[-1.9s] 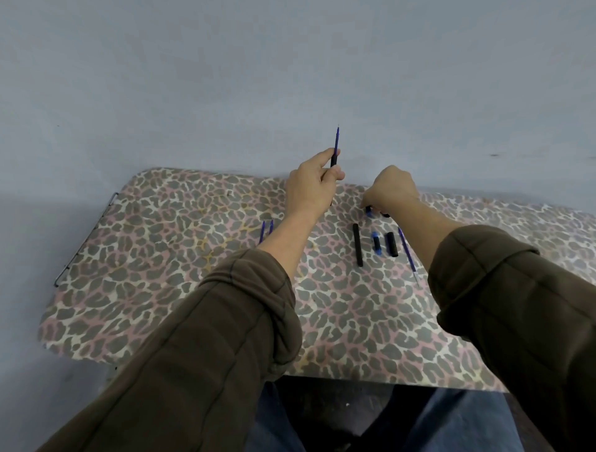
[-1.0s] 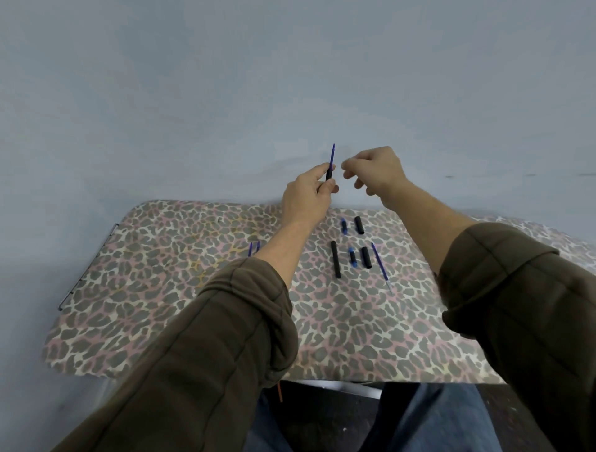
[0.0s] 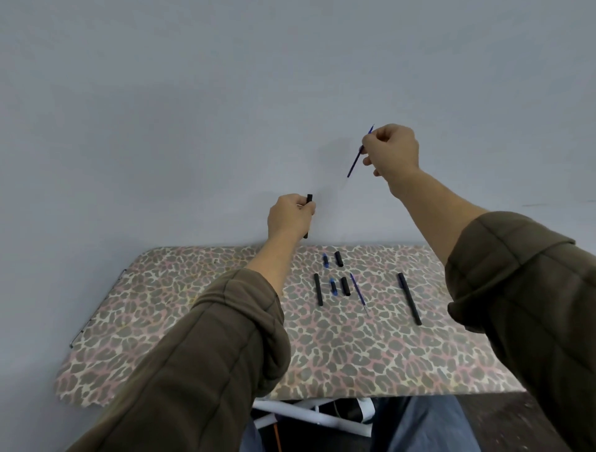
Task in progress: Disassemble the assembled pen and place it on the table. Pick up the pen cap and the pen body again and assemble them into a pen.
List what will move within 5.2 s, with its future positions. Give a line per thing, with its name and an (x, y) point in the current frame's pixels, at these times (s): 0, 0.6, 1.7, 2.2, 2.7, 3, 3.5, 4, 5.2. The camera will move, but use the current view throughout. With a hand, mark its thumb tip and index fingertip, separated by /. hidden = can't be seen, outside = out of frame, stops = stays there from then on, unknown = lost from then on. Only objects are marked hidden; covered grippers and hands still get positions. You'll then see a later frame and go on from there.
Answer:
black pen barrel: (307, 214) (305, 249) (313, 260) stops
blue ink refill: (359, 154) (356, 242) (351, 257) stops
black pen barrel: (413, 307) (413, 307) (413, 307) (413, 307) (413, 307) (413, 307) (413, 307) (411, 306) (324, 208)
black pen cap: (402, 281) (402, 281) (402, 281) (402, 281) (402, 281) (402, 281) (402, 281) (403, 280) (325, 164)
left hand: (311, 203)/(311, 205) (307, 237)/(301, 246) (314, 250)/(306, 252) (314, 247)/(305, 251) (336, 228)/(335, 227) (355, 244)/(355, 245) (367, 259)/(368, 265) (364, 265)/(366, 269) (331, 180)/(332, 198)
right hand: (371, 150)/(364, 152) (361, 233)/(361, 236) (353, 248)/(357, 249) (359, 247)/(361, 247) (388, 231)/(387, 233) (410, 258)/(413, 259) (415, 277)/(416, 278) (405, 286)/(411, 288) (327, 173)/(326, 176)

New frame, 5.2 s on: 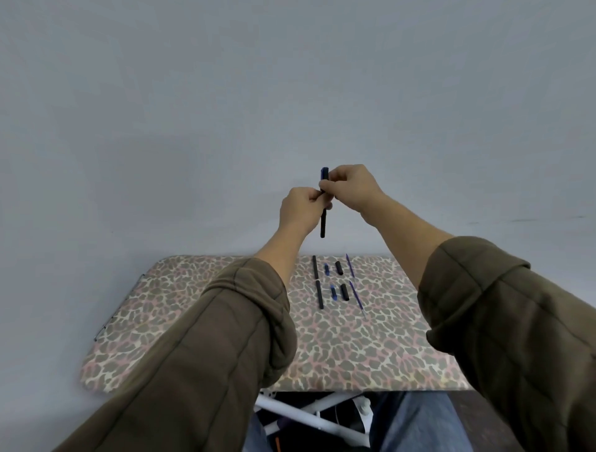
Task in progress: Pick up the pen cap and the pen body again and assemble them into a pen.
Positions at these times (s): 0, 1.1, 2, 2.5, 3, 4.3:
black pen barrel: (323, 215) (332, 215) (324, 269) (327, 279) (328, 279) (336, 223)
black pen cap: (324, 179) (344, 144) (357, 321) (358, 331) stops
blue and black pen tip: hidden (336, 178) (325, 230) (326, 243) (328, 245) (339, 190)
left hand: (329, 192)/(330, 208) (335, 192)/(340, 202) (326, 242)/(329, 252) (328, 253)/(331, 266) (328, 255)/(332, 269) (336, 207)/(340, 218)
right hand: (326, 186)/(325, 189) (346, 142)/(342, 154) (353, 316)/(366, 322) (355, 325)/(367, 326) (354, 298)/(367, 307) (337, 189)/(348, 205)

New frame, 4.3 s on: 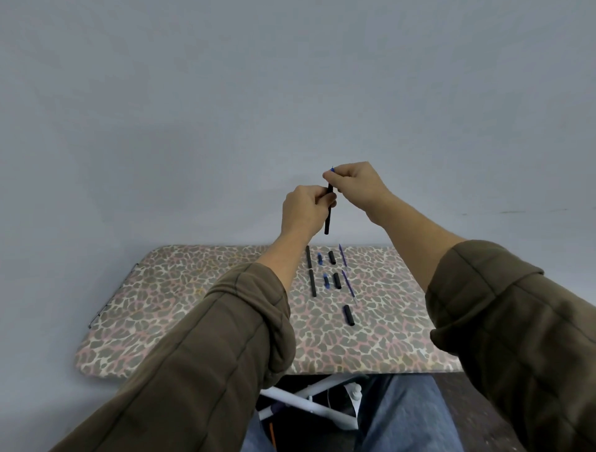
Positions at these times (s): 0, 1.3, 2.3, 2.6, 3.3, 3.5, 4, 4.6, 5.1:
right hand: (330, 177)/(341, 194) (334, 175)/(339, 152) (327, 174)/(338, 152) (328, 176)/(338, 153) (328, 178)/(337, 154) (326, 177)/(340, 151) (324, 174)/(334, 155) (329, 177)/(334, 156) (330, 181)/(331, 159)

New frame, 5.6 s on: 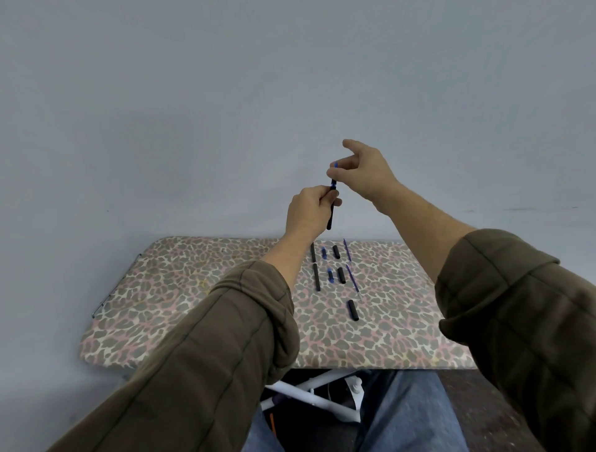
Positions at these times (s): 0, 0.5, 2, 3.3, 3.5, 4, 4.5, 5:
black pen barrel: (331, 209) (331, 208) (318, 223) (312, 256) (312, 255) (322, 244) (329, 242) (313, 277)
blue and black pen tip: (334, 174) (335, 172) (351, 195) (338, 310) stops
blue ink refill: hidden hidden (322, 194) (313, 227) (313, 227) (326, 215) (338, 203) (363, 249)
left hand: (330, 190)/(337, 196) (331, 189)/(337, 196) (319, 205)/(321, 200) (311, 237)/(314, 233) (312, 237)/(314, 233) (321, 225)/(329, 222) (332, 223)/(334, 223) (314, 255)/(308, 266)
right hand: (335, 173)/(346, 145) (334, 171)/(344, 147) (352, 190)/(350, 185) (335, 307)/(342, 298) (330, 297)/(341, 291) (331, 222)/(332, 226) (345, 200)/(341, 204) (370, 241)/(369, 249)

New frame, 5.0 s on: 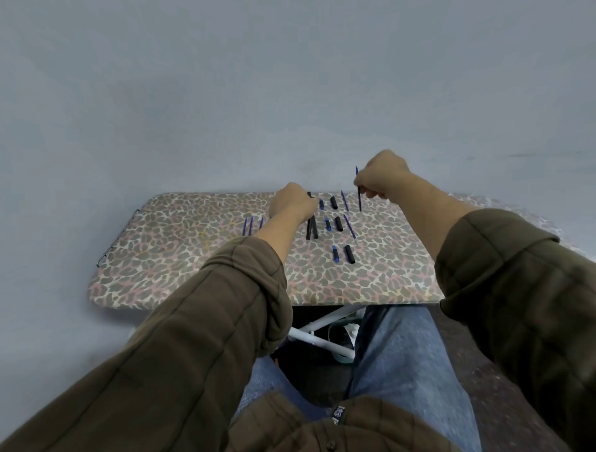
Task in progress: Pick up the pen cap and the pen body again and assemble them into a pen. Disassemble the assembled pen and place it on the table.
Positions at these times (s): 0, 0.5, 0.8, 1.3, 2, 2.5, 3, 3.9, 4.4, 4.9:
black pen barrel: (310, 198) (310, 198) (310, 198) (310, 198) (310, 198) (310, 198) (310, 198) (296, 179) (256, 158) (225, 157)
black pen barrel: (309, 221) (314, 254) (316, 262) stops
blue ink refill: (359, 190) (370, 252) (370, 267) (368, 264) stops
left hand: (310, 200)/(304, 210) (318, 236)/(307, 243) (320, 248)/(312, 252) (321, 249)/(311, 253) (324, 249)/(312, 254) (292, 206)/(292, 216) (278, 199)/(277, 203) (274, 178)/(274, 193) (262, 149)/(261, 164) (231, 154)/(232, 160)
right hand: (366, 182)/(366, 191) (370, 245)/(376, 247) (368, 259)/(375, 264) (366, 258)/(372, 260) (365, 252)/(373, 253) (346, 204)/(347, 209) (316, 195)/(316, 198) (299, 184)/(302, 188) (263, 169)/(263, 176) (268, 199)/(268, 206)

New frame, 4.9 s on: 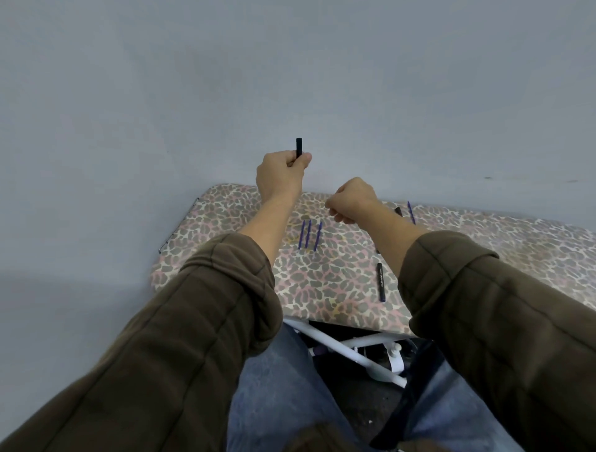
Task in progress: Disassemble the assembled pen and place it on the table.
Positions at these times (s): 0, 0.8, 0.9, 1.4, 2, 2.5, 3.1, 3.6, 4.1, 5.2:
black pen barrel: (299, 158) (303, 179) (308, 177) (351, 178) (373, 179) (374, 172) (360, 180) (344, 182) (353, 180) (369, 170)
blue and black pen tip: (385, 214) (385, 214) (385, 214) (385, 214) (385, 214) (385, 214) (385, 214) (380, 182) (374, 141) (386, 106)
blue ink refill: (318, 236) (322, 238) (328, 227) (382, 113) (401, 119) (387, 142) (366, 154) (346, 156) (359, 154) (378, 139)
left hand: (307, 155)/(306, 161) (311, 175)/(308, 177) (314, 174)/(311, 175) (362, 173)/(360, 176) (384, 174)/(381, 174) (385, 168)/(384, 177) (368, 176)/(366, 173) (349, 180)/(340, 153) (360, 180)/(355, 150) (376, 168)/(373, 138)
right hand: (335, 205)/(334, 213) (326, 232)/(326, 235) (329, 222)/(331, 227) (386, 124)/(384, 109) (404, 126)/(400, 113) (387, 139)/(386, 139) (400, 164)/(391, 169) (393, 211)/(390, 214) (373, 148)/(369, 150) (389, 117)/(382, 115)

